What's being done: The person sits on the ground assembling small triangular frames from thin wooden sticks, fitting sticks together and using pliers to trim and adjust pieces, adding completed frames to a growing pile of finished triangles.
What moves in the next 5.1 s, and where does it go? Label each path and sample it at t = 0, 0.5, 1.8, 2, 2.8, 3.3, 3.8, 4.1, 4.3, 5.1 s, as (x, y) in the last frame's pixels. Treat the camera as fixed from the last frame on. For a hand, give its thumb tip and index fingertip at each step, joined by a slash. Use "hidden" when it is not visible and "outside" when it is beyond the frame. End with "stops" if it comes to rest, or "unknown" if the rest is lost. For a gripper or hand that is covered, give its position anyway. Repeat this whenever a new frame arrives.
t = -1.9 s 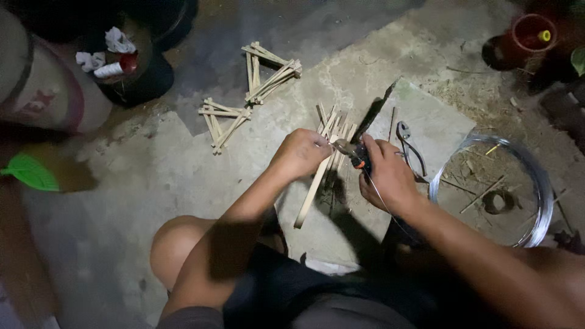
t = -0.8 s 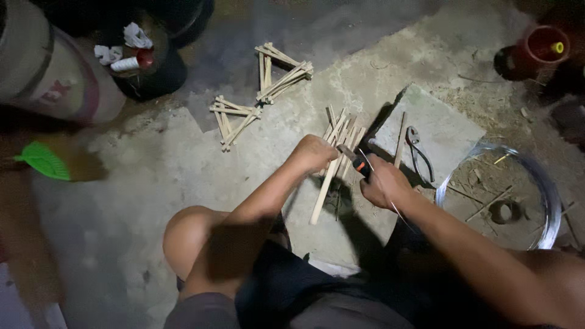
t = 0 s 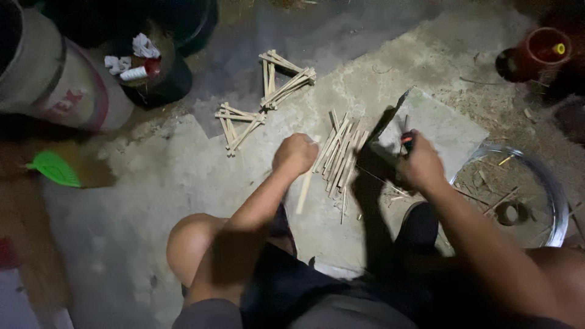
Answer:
orange and black wire cutters: (407, 142) (443, 154) (447, 160) stops
gray metal slip-joint pliers: (420, 154) (420, 154) (496, 38) (475, 36) (359, 138) (354, 137) (364, 142) (358, 136) stops
wire-bound wooden sticks: (307, 180) (207, 117) (305, 142) (306, 146) (304, 162) stops
left hand: (317, 144)/(312, 148) (199, 81)/(200, 87) (320, 115)/(315, 120) (324, 116)/(318, 119) (322, 131)/(320, 133) (321, 132)/(316, 137) (318, 131)/(314, 137) (320, 130)/(317, 133) stops
right hand: (397, 154)/(410, 127) (433, 157)/(460, 148) (476, 63)/(478, 53) (481, 68)/(472, 46) (379, 161)/(354, 126) (378, 161)/(347, 131) (373, 171)/(358, 123) (379, 158)/(351, 127) (377, 157)/(348, 126) (376, 159)/(342, 131)

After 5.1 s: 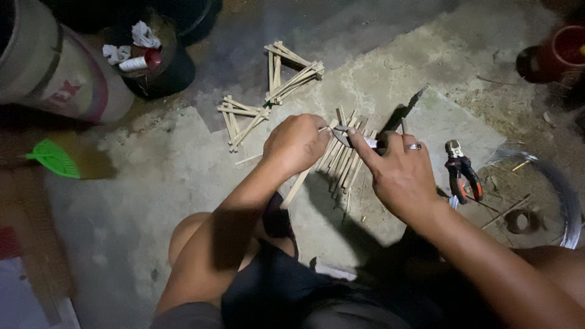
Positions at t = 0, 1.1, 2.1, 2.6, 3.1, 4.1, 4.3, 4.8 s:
gray metal slip-joint pliers: (363, 142) (370, 160) (365, 149) (363, 152) (369, 163) (378, 155) (381, 154) (392, 144)
wire-bound wooden sticks: (308, 165) (300, 145) (298, 152) (298, 152) (326, 168) (353, 158) (355, 157) (365, 151)
left hand: (327, 133)/(325, 135) (339, 130)/(337, 119) (337, 134)/(331, 133) (324, 142)/(328, 127) (332, 146)/(339, 130) (335, 137)/(346, 140) (337, 138)/(347, 138) (342, 142)/(341, 145)
right hand: (384, 163)/(350, 132) (368, 172)/(355, 161) (378, 170)/(367, 130) (371, 166)/(368, 150) (367, 172)/(349, 173) (360, 174)/(361, 166) (362, 172)/(363, 165) (371, 164)/(376, 155)

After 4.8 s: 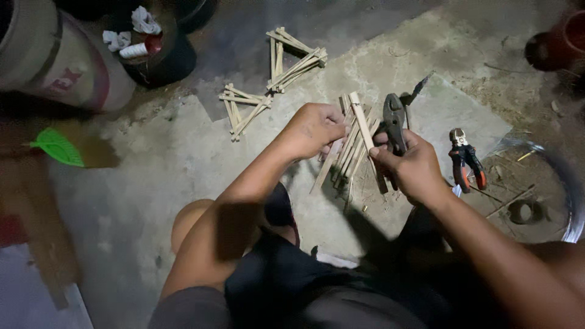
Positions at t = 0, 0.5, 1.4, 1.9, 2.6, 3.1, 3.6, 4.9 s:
gray metal slip-joint pliers: (396, 133) (393, 133) (382, 137) (384, 138) (379, 139) (374, 140) stops
wire-bound wooden sticks: (367, 140) (367, 139) (362, 139) (355, 141) (333, 144) (335, 148) (330, 147) (331, 151)
left hand: (345, 130)/(344, 134) (347, 129)/(343, 126) (354, 118)/(350, 117) (351, 121)/(352, 113) (343, 126)/(343, 108) (341, 128)/(344, 109) (342, 125)/(340, 119) (340, 126)/(338, 117)
right hand: (373, 153)/(379, 144) (372, 150)/(376, 142) (366, 154)/(367, 147) (373, 152)/(368, 147) (386, 162)/(389, 121) (379, 158)/(379, 124) (373, 158)/(373, 132) (381, 157)/(379, 119)

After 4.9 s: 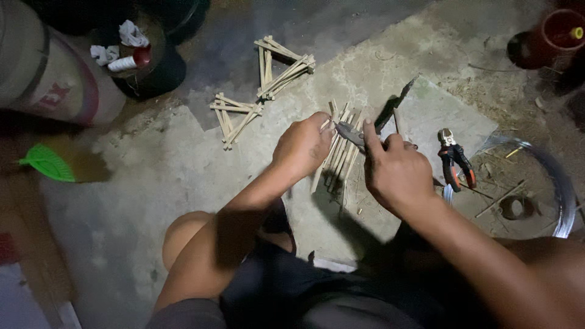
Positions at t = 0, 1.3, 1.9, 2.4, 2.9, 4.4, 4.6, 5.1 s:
gray metal slip-joint pliers: (362, 142) (367, 141) (363, 139) (359, 145) (367, 142) (367, 150) (382, 138) (372, 141)
wire-bound wooden sticks: (323, 155) (321, 153) (320, 152) (319, 148) (320, 148) (336, 147) (342, 142) (347, 153)
left hand: (330, 131)/(328, 122) (331, 131)/(328, 124) (329, 130)/(327, 121) (330, 129)/(328, 121) (331, 127)/(329, 118) (333, 118)/(330, 112) (327, 117)/(327, 120) (341, 126)/(343, 127)
right hand: (372, 160)/(368, 122) (381, 156)/(374, 119) (370, 155)/(370, 120) (361, 157)/(358, 148) (373, 162)/(371, 134) (363, 159)/(359, 164) (362, 153)/(367, 153) (362, 154)/(363, 153)

